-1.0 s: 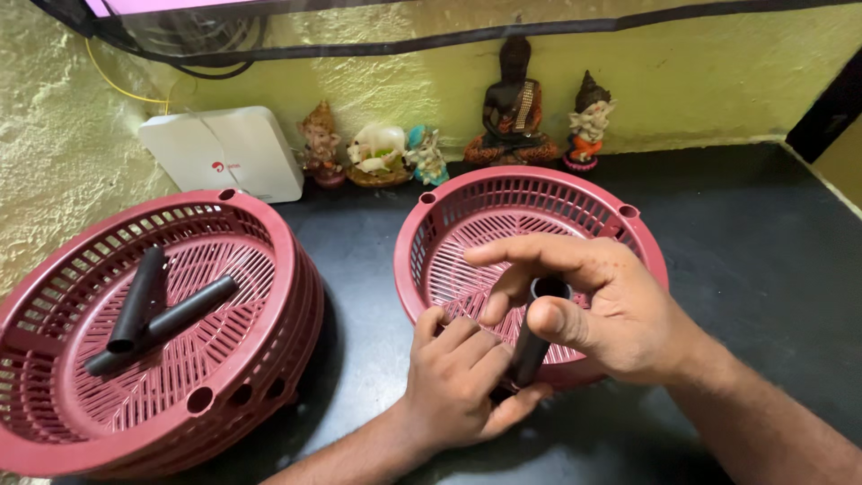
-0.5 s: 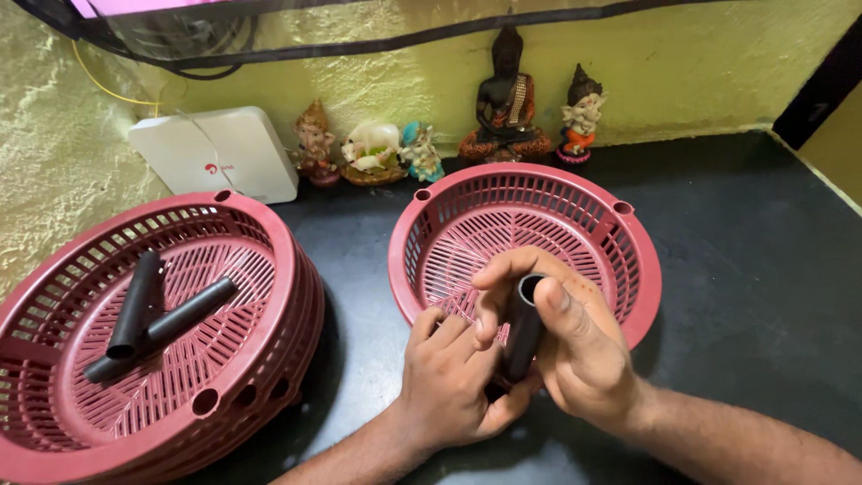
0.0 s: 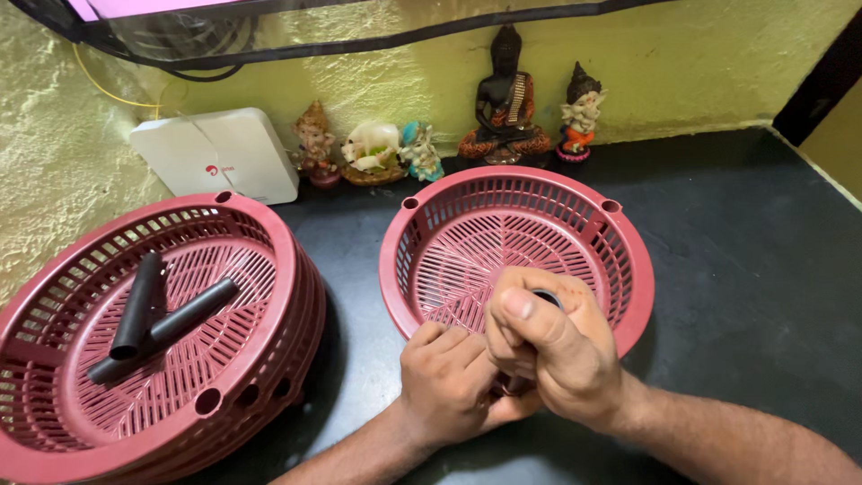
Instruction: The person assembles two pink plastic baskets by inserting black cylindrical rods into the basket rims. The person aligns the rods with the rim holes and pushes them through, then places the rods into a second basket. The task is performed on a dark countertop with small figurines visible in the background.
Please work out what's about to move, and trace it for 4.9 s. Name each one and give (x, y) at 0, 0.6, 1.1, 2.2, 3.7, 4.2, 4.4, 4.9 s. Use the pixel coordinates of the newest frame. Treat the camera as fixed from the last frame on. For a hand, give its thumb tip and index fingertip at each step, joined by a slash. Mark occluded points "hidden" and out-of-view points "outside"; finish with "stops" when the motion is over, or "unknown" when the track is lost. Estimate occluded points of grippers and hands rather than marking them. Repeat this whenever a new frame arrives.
black cylindrical rod: (531, 337) (527, 349) (532, 359) (552, 342) (536, 345) (526, 329) (533, 343) (520, 323)
pink plastic basket: (515, 269) (529, 281) (515, 272) (519, 276) (517, 275) (497, 266) (509, 270) (492, 259)
left hand: (540, 390)/(503, 367) (554, 415)/(512, 382) (537, 398)/(490, 376) (539, 399)/(489, 381) (539, 403)/(495, 380) (533, 383)/(484, 369) (532, 397)/(487, 377) (524, 373)/(480, 356)
right hand: (518, 297)/(528, 342) (547, 325)/(530, 368) (560, 327)/(523, 357) (585, 327)/(565, 374) (551, 361)/(535, 376) (527, 348)/(496, 326) (527, 364)/(521, 370) (502, 346)/(487, 324)

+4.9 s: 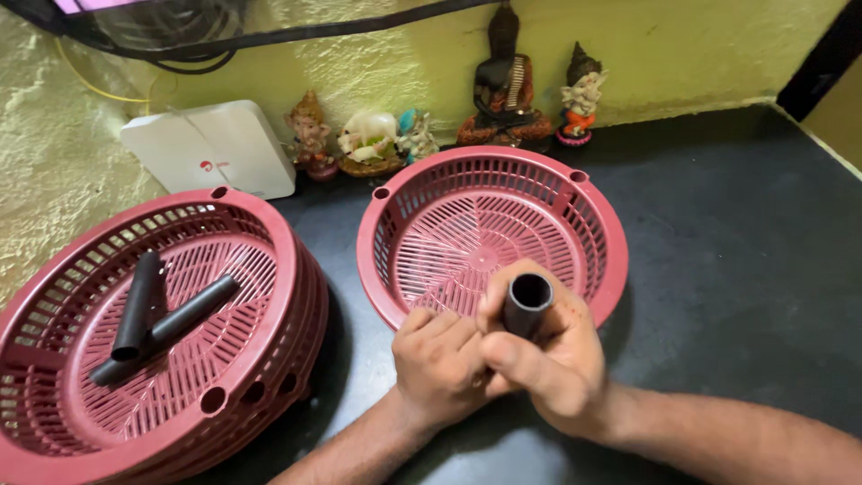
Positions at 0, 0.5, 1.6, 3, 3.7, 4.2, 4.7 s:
black cylindrical rod: (521, 318) (521, 302) (547, 301) (534, 291) (525, 322) (37, 361) (37, 361)
pink plastic basket: (492, 253) (497, 251) (505, 250) (504, 248) (495, 248) (469, 287) (476, 254)
left hand: (528, 368)/(482, 351) (541, 365)/(496, 343) (549, 367)/(499, 349) (539, 371)/(497, 349) (529, 361)/(484, 343) (532, 350)/(483, 327) (536, 366)/(484, 336)
right hand: (503, 342)/(488, 320) (583, 305)/(496, 281) (592, 265)/(526, 319) (520, 312)/(485, 312) (553, 348)/(500, 310) (199, 323)/(38, 279) (582, 270)/(546, 194)

